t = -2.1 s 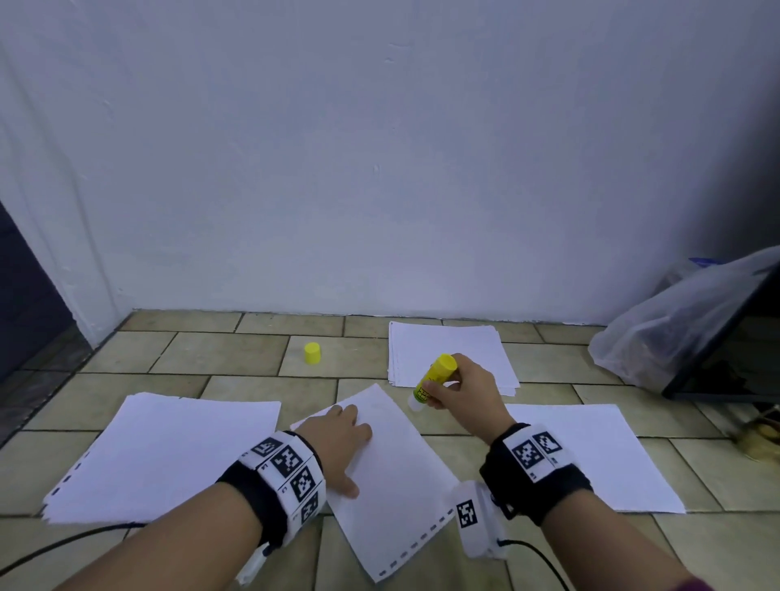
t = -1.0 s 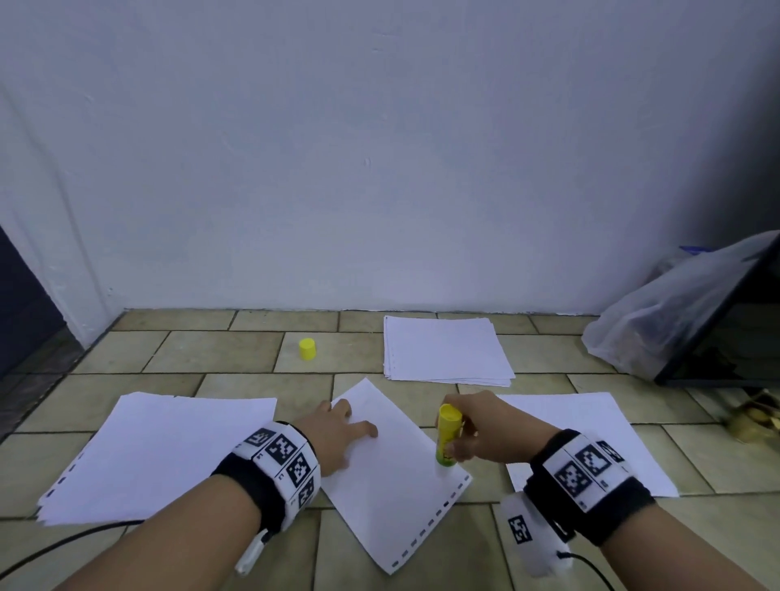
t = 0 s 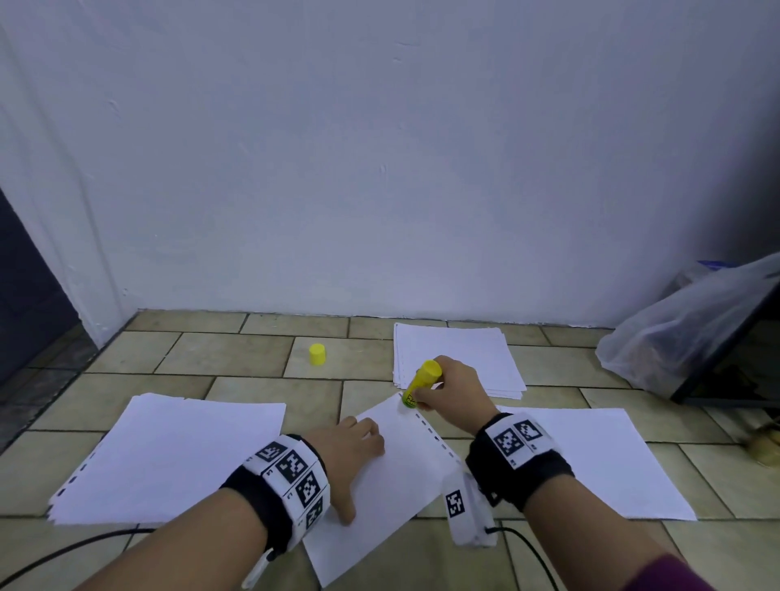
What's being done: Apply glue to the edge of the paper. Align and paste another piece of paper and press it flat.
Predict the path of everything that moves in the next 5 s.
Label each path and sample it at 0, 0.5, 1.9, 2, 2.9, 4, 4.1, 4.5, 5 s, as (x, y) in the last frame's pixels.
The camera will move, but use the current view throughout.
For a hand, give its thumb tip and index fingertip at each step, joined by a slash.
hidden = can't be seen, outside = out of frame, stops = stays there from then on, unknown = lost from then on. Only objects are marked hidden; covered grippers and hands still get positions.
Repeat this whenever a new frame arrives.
yellow glue stick: (422, 383) (429, 405) (417, 393) (406, 389) (482, 462) (380, 363) (373, 356) (366, 349) (367, 350)
white perforated paper sheet: (369, 485) (368, 485) (396, 488) (395, 490) (404, 492) (397, 453) stops
left hand: (351, 514)/(383, 440) (350, 515)/(385, 442) (398, 485)/(371, 435) (399, 488)/(371, 437) (341, 451)/(367, 430) (348, 476)/(348, 415) (345, 474)/(350, 413) (344, 472)/(351, 409) (347, 472)/(353, 405)
right hand: (418, 393)/(422, 384) (428, 409)/(433, 396) (409, 393)/(419, 390) (399, 395)/(405, 387) (475, 472)/(466, 454) (374, 375)/(386, 355) (372, 365)/(381, 347) (364, 357)/(377, 336) (492, 420)/(495, 392)

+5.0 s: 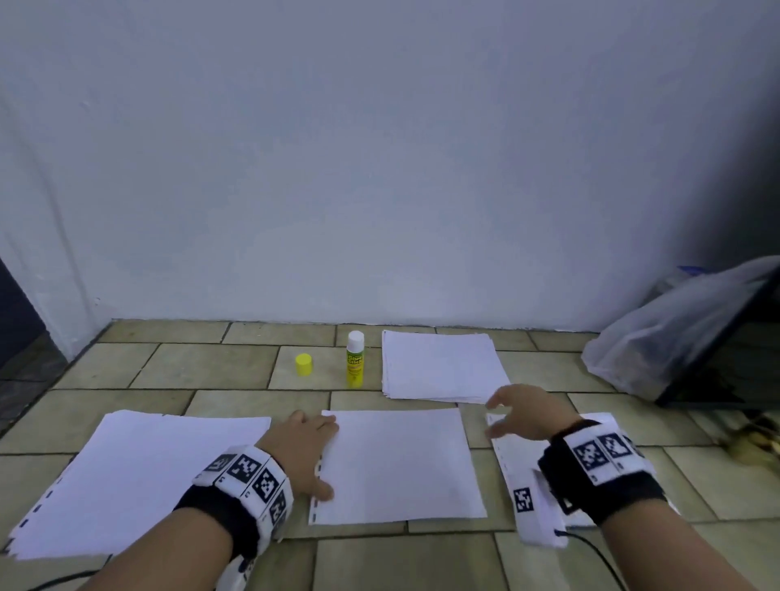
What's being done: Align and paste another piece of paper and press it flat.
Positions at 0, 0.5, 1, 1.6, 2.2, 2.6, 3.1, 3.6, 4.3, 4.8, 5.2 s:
white perforated paper sheet: (575, 465) (578, 468) (600, 452) (401, 473) stops
left hand: (337, 488)/(342, 417) (339, 499)/(342, 423) (340, 495)/(344, 423) (341, 501)/(343, 438) (336, 503)/(338, 450) (335, 502)/(339, 446) (333, 500)/(335, 445) (332, 502)/(328, 457) (323, 491)/(329, 436) (323, 506)/(327, 439) (320, 484)/(330, 437)
right hand: (484, 429)/(486, 400) (528, 488)/(537, 444) (564, 420)/(561, 431) (355, 466)/(370, 459) (351, 472)/(359, 440) (352, 474)/(364, 460) (350, 479)/(363, 458) (335, 494)/(361, 451) (348, 503)/(363, 457) (339, 520)/(365, 459) (349, 509)/(365, 456)

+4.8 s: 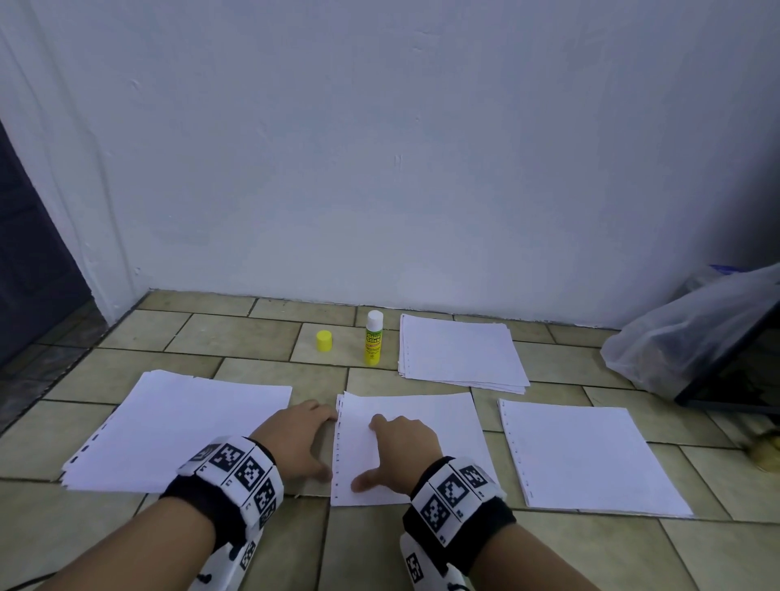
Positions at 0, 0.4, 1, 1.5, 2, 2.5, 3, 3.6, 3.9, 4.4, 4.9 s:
white perforated paper sheet: (412, 447) (413, 445) (413, 446) (412, 447) (413, 447) (411, 445) (406, 446) (400, 471) (401, 477) (408, 470) (406, 471)
left hand: (337, 470)/(343, 411) (334, 451)/(346, 409) (343, 464)/(345, 414) (337, 460)/(344, 411) (348, 476)/(344, 403) (345, 473)/(344, 407) (345, 473)/(344, 403) (361, 449)/(336, 425) (388, 472)/(387, 438) (375, 470)/(361, 398) (375, 470)/(362, 397)
right hand: (351, 483)/(378, 431) (361, 474)/(378, 429) (355, 478)/(376, 431) (351, 482)/(378, 429) (351, 481)/(377, 429) (347, 466)/(344, 398) (422, 441)/(446, 394) (424, 463)/(433, 407) (388, 446)/(396, 415) (374, 457)/(368, 397) (412, 454)/(427, 392)

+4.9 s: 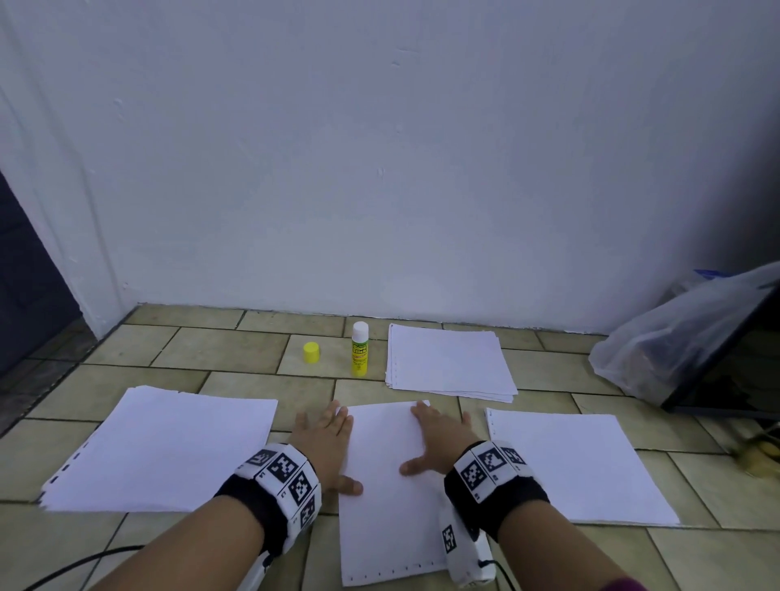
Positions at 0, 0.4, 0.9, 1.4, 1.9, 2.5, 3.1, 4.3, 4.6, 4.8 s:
white perforated paper sheet: (392, 484) (395, 483) (390, 462) (388, 461) (376, 484) (383, 487) (386, 486) (391, 459) stops
left hand: (361, 483)/(348, 409) (350, 472)/(324, 439) (352, 497)/(335, 411) (350, 500)/(331, 414) (372, 491)/(375, 432) (365, 499)/(339, 413) (367, 500)/(336, 411) (331, 490)/(324, 404) stops
right hand: (397, 467)/(414, 402) (395, 455)/(395, 424) (336, 485)/(330, 410) (415, 462)/(431, 405) (419, 457)/(414, 414) (356, 480)/(363, 410) (393, 449)/(404, 399) (427, 482)/(453, 399) (424, 477)/(453, 378) (436, 450)/(463, 372)

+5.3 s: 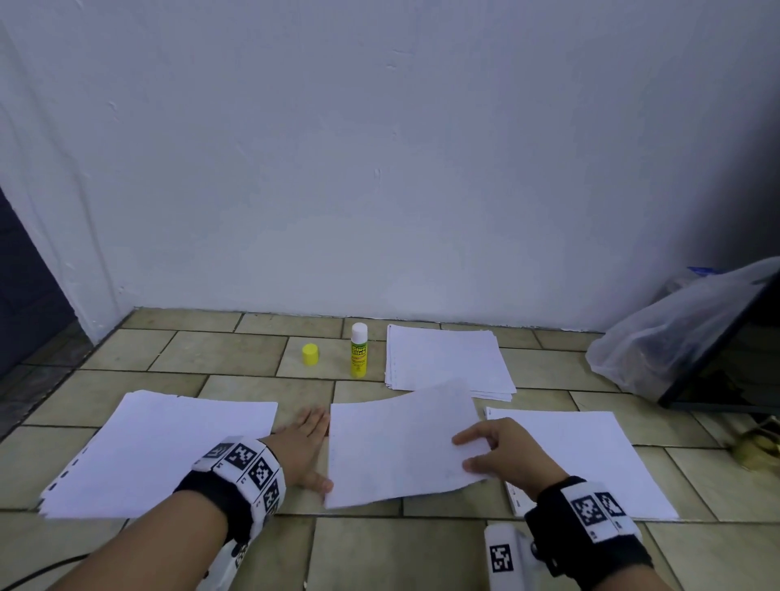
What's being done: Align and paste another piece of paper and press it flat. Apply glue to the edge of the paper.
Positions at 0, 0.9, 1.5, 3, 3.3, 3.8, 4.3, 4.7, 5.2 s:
yellow glue stick: (358, 351) (358, 351) (358, 351) (358, 351) (358, 351) (358, 351) (358, 351) (358, 350) (429, 365)
white perforated paper sheet: (403, 446) (445, 357) stops
white perforated sheet with torn corner: (167, 453) (167, 453) (167, 453) (168, 451) (323, 445) (345, 450) (362, 455) stops
left hand: (334, 486)/(323, 411) (327, 490)/(322, 407) (325, 490)/(324, 408) (256, 429)/(231, 435) (386, 481)/(364, 455) (343, 469)/(387, 435) (346, 475)/(384, 438) (343, 476)/(378, 444) (365, 477)/(387, 429)
right hand: (463, 467)/(453, 445) (491, 368)/(479, 358) (484, 369)/(479, 357) (509, 474)/(509, 436) (510, 474)/(508, 436) (507, 462)/(505, 451) (463, 403)/(463, 408) (358, 363)/(368, 338) (419, 372)/(424, 358)

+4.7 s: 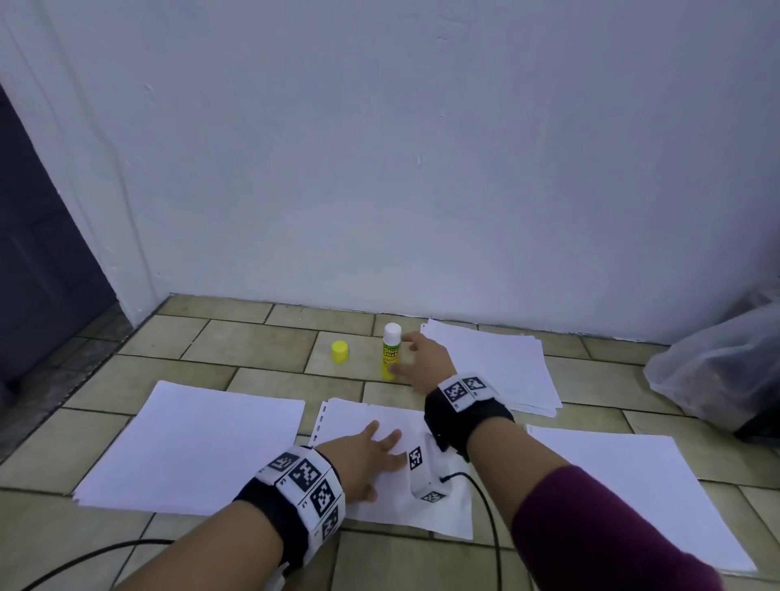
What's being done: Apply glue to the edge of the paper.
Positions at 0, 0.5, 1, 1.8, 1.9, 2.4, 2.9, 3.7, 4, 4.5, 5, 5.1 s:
yellow glue stick: (390, 351) (467, 375) (456, 394) (498, 452) (503, 455) (479, 401) (422, 387) (507, 450) (499, 416) (426, 388) (484, 433) (491, 438)
white perforated sheet with torn corner: (390, 465) (393, 461) (394, 477) (394, 481) (391, 482) (407, 496) (413, 488) (413, 488) (404, 490) (396, 491) stops
left hand: (370, 486)/(408, 454) (393, 490)/(418, 438) (411, 505)/(417, 438) (383, 484)/(424, 440) (388, 490)/(421, 440) (401, 505)/(413, 437) (408, 504)/(389, 436) (380, 497)/(399, 438) (395, 508)/(427, 459) (388, 506)/(412, 446) (364, 470)/(411, 449) (363, 469)/(412, 448)
right hand: (389, 365)/(401, 338) (455, 382)/(462, 366) (444, 401)/(449, 387) (488, 465)/(485, 448) (495, 462)/(492, 444) (474, 399)/(480, 387) (422, 391)/(419, 377) (497, 453)/(494, 440) (490, 413)/(493, 401) (421, 393)/(421, 380) (481, 435)/(472, 417) (486, 442)/(476, 423)

